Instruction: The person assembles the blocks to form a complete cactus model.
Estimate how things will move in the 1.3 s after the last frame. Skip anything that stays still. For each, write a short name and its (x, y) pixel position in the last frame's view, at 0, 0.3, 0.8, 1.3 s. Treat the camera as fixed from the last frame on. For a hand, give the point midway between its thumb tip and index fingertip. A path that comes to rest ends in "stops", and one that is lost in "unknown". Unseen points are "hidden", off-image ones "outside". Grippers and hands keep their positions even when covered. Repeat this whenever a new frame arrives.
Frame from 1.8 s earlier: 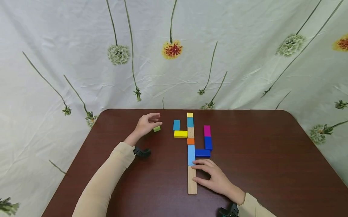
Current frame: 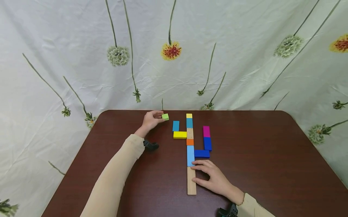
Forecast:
small lime green cube: (165, 117) (172, 115) (175, 117) (176, 118)
left hand: (157, 115) (163, 114) (168, 116) (168, 116)

